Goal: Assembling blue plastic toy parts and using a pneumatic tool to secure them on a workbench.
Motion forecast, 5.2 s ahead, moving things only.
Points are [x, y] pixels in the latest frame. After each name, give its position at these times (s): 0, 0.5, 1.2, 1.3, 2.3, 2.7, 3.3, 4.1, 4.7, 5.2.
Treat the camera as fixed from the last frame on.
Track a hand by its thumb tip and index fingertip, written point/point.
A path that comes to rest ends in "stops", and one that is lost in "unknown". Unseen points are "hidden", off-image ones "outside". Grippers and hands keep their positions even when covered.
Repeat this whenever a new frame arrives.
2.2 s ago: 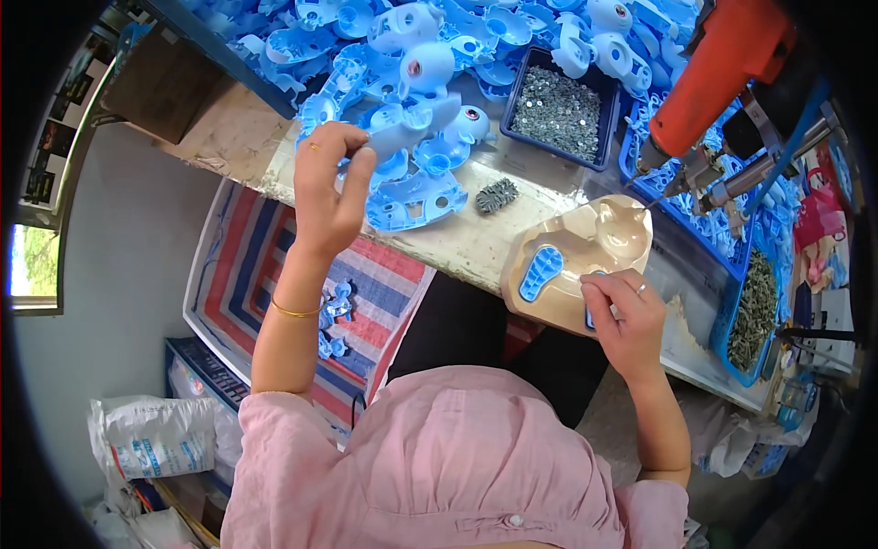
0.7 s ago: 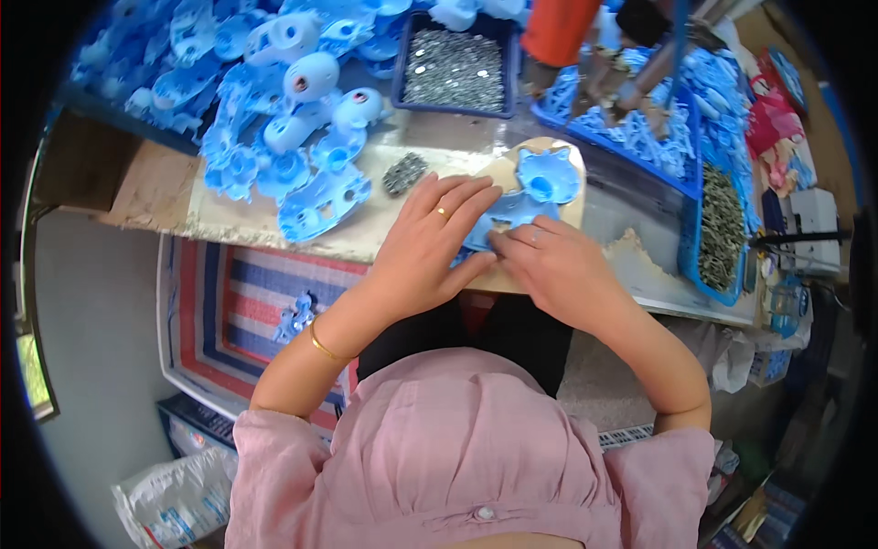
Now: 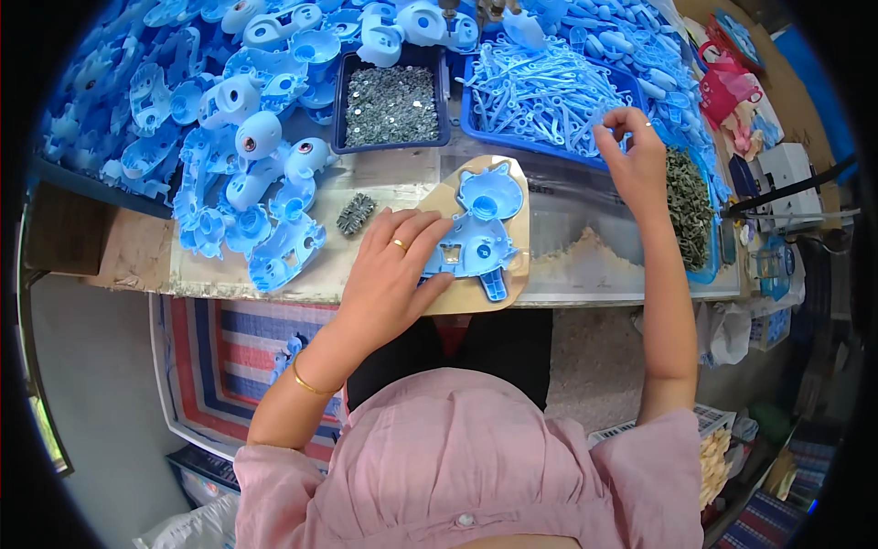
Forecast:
blue toy body shell: [473, 247] [455, 236] [462, 234] [448, 237] [452, 234] [454, 248] [450, 249] [423, 255] stops
orange electric screwdriver: [437, 52] [437, 52] [437, 52] [437, 52] [437, 52] [437, 52] [448, 24] outside [511, 1] [539, 33]
beige plastic assembly mold: [473, 261] [464, 232] [428, 289] stops
thin blue plastic rod: [608, 132] [503, 243] [494, 254] [496, 253] [478, 259] [454, 244] stops
small metal spring: hidden hidden [693, 202] [626, 196] [501, 252] [491, 243] [482, 252] stops
left hand: [443, 277]/[449, 222] [491, 267]/[502, 229] [485, 267]/[495, 245] [491, 264]/[495, 249] [487, 271]/[479, 256] [438, 260]/[430, 216] [433, 256]/[430, 240] [386, 142]/[371, 141] [395, 117]/[386, 109] [446, 218]/[446, 176]
right hand: [595, 130]/[603, 127] [580, 222]/[581, 191] [694, 185]/[692, 185] [641, 198]/[634, 191] [502, 258]/[494, 241] [490, 234]/[494, 215] [487, 248]/[486, 236] [406, 4]/outside [408, 48]/outside [425, 100]/[426, 42]

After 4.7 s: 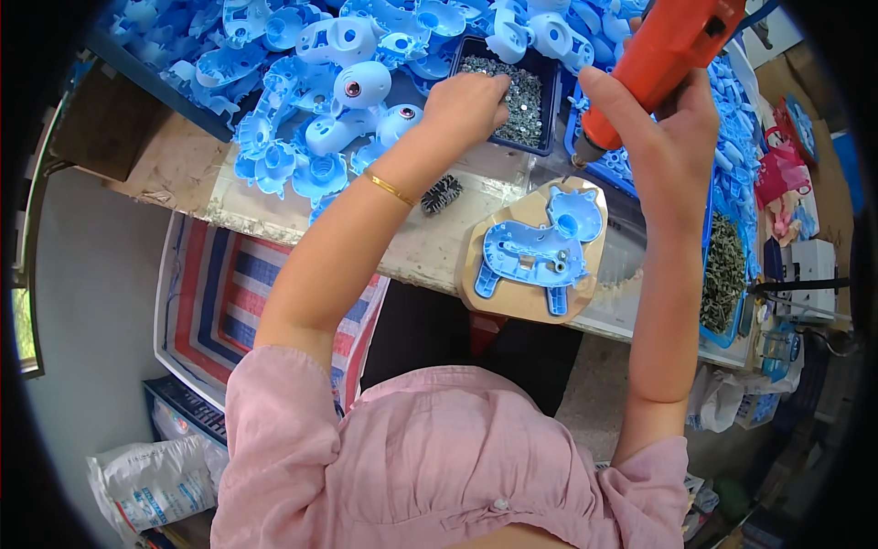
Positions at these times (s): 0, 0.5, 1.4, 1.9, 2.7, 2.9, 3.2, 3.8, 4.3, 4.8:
blue toy body shell: [535, 253] [535, 253] [535, 253] [535, 253] [531, 257] [528, 258] [524, 260] [535, 255] [553, 257] [560, 257]
orange electric screwdriver: [661, 58] [682, 99] [670, 118] [665, 121] [644, 133] [622, 127] [617, 130] [635, 115] [606, 54] [606, 54]
black and silver pneumatic tool: hidden hidden hidden hidden hidden hidden hidden hidden [671, 73] [706, 188]
small silver screw: hidden [548, 222] [547, 234] [545, 237] [521, 257] [509, 247] [504, 247] hidden hidden hidden
left hand: [498, 112]/[492, 101] [538, 226]/[553, 187] [542, 247]/[557, 180] [535, 248]/[548, 179] [519, 276]/[531, 182] [514, 280]/[522, 197] [514, 279]/[521, 203] [518, 277]/[518, 195] [524, 274]/[536, 221] [539, 294]/[545, 272]
right hand: [588, 67]/[637, 30] [601, 122]/[605, 69] [592, 142]/[591, 92] [581, 139]/[592, 103] [549, 173]/[549, 126] [531, 165]/[535, 129] [527, 168]/[531, 138] [544, 145]/[551, 106] [779, 57]/[775, 36] [801, 97]/[767, 26]

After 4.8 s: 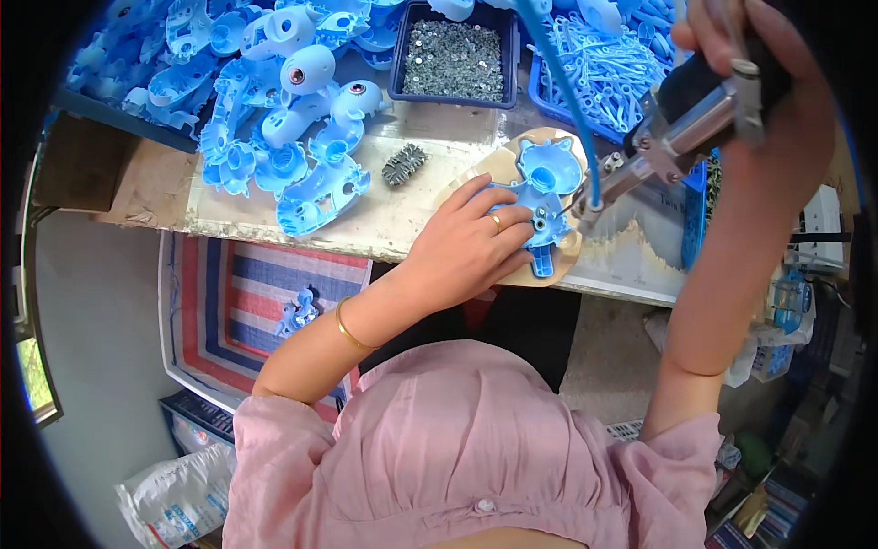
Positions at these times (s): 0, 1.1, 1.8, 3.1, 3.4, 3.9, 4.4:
blue toy body shell: [535, 213] [498, 230] hidden hidden hidden hidden hidden
blue toy body shell: [322, 196] [322, 196] [322, 196] [322, 196] [322, 196] [322, 196] [303, 156]
black and silver pneumatic tool: [693, 121] [675, 58] outside stops
blue toy front leg: [542, 261] [488, 318] hidden hidden hidden hidden hidden
blue toy hind leg: hidden hidden hidden hidden [658, 136] [466, 233] [458, 243]
left hand: [524, 256]/[526, 233] [460, 289]/[460, 267] [382, 312]/[389, 266] [526, 276]/[555, 252] [540, 284]/[548, 248] [355, 229]/[348, 212] [286, 212]/[277, 191]

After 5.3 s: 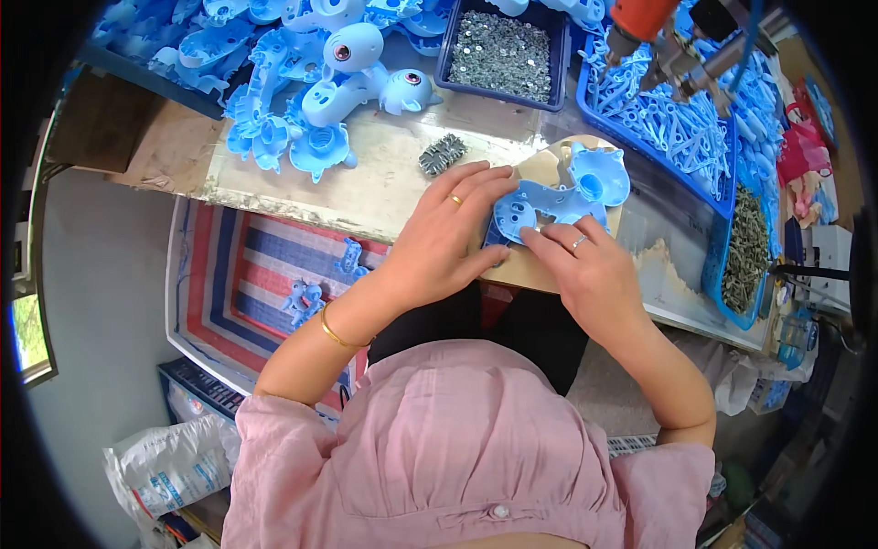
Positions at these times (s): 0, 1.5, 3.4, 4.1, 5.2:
blue toy body shell: [546, 210] [563, 223] [539, 208] stops
thin blue plastic rod: hidden [749, 159] [585, 243] [570, 216] [558, 231]
small metal spring: hidden hidden hidden [657, 218] [589, 227]
right hand: [557, 264]/[531, 236] [738, 153]/[737, 146] [730, 227]/[738, 226] [651, 223]/[648, 210] [586, 235]/[586, 219]

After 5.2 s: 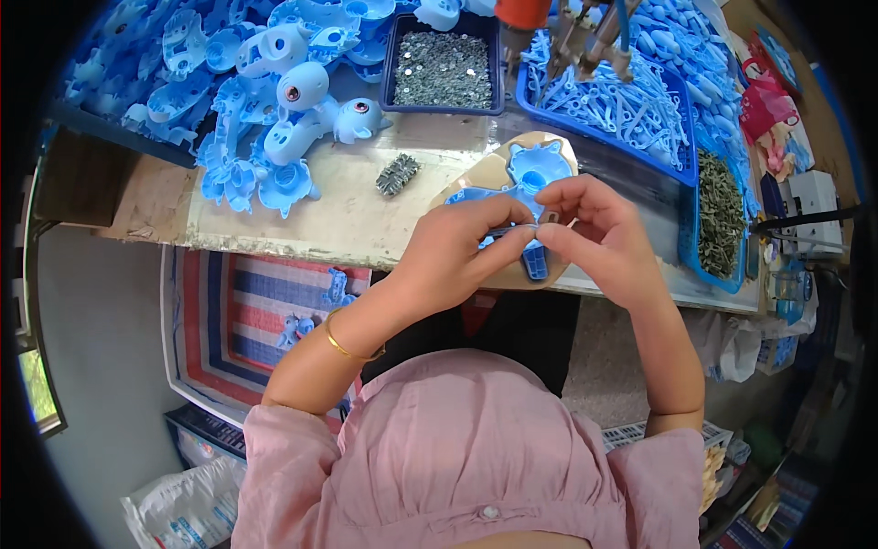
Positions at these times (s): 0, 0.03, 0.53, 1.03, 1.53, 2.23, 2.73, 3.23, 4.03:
blue toy body shell: [497, 206] [497, 206] [503, 219] [504, 216] [497, 238] [486, 215] stops
orange electric screwdriver: [521, 14] [521, 14] [521, 14] [521, 14] [521, 14] outside outside [617, 5] [614, 40]
thin blue plastic rod: [513, 228] [513, 226] [504, 216] [507, 221] [503, 219] stops
left hand: [527, 244]/[521, 226] [525, 244]/[519, 222] [486, 224]/[484, 188] [480, 224]/[476, 215] [491, 213]/[479, 200] [458, 90]/[449, 80] [449, 74]/[441, 67] [496, 157]/[490, 142] [508, 218]/[504, 176]
right hand: [541, 227]/[540, 212] [541, 226]/[542, 205] [536, 214]/[542, 195] [539, 224]/[537, 212] [461, 15]/outside outside outside [531, 16]/outside [511, 72]/[503, 38]

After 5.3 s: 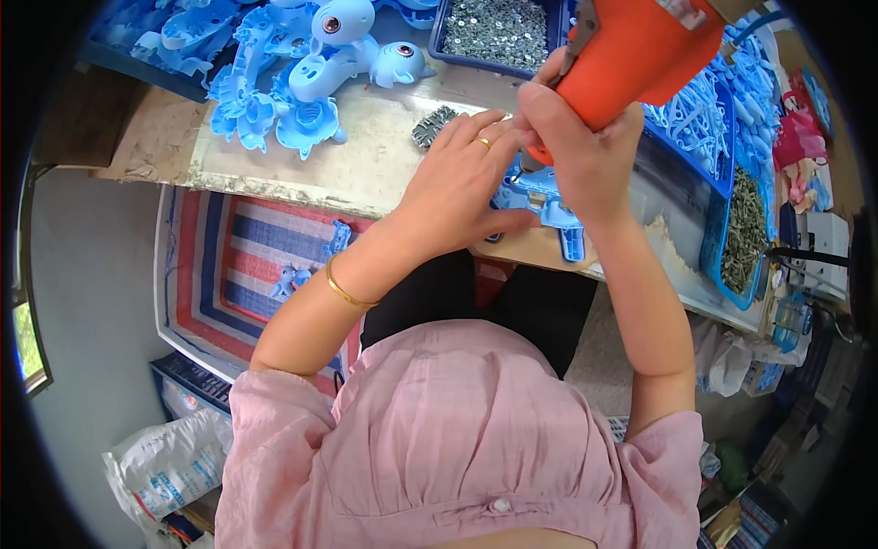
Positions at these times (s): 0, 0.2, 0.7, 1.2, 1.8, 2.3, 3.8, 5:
blue toy body shell: [538, 196] [543, 196] [572, 187] [583, 192] [580, 188] [636, 205] hidden hidden
orange electric screwdriver: [634, 58] [627, 50] outside stops
black and silver pneumatic tool: [765, 19] [765, 19] [765, 19] [770, 80] [716, 145] [756, 70] [688, 6] [688, 6]
blue toy front leg: [572, 244] [572, 244] [572, 244] [572, 244] [572, 244] [578, 265] hidden hidden
blue toy front leg: hidden hidden hidden hidden hidden hidden [654, 211] [620, 220]
small metal spring: [573, 207] [573, 207] [573, 207] [573, 207] [581, 211] [590, 216] hidden hidden
left hand: [524, 217]/[530, 137] [524, 217]/[529, 134] [521, 207]/[519, 135] [551, 242]/[564, 215] [552, 238]/[553, 219] [546, 242]/[555, 222] [628, 237]/[644, 193] [604, 269]/[628, 251]

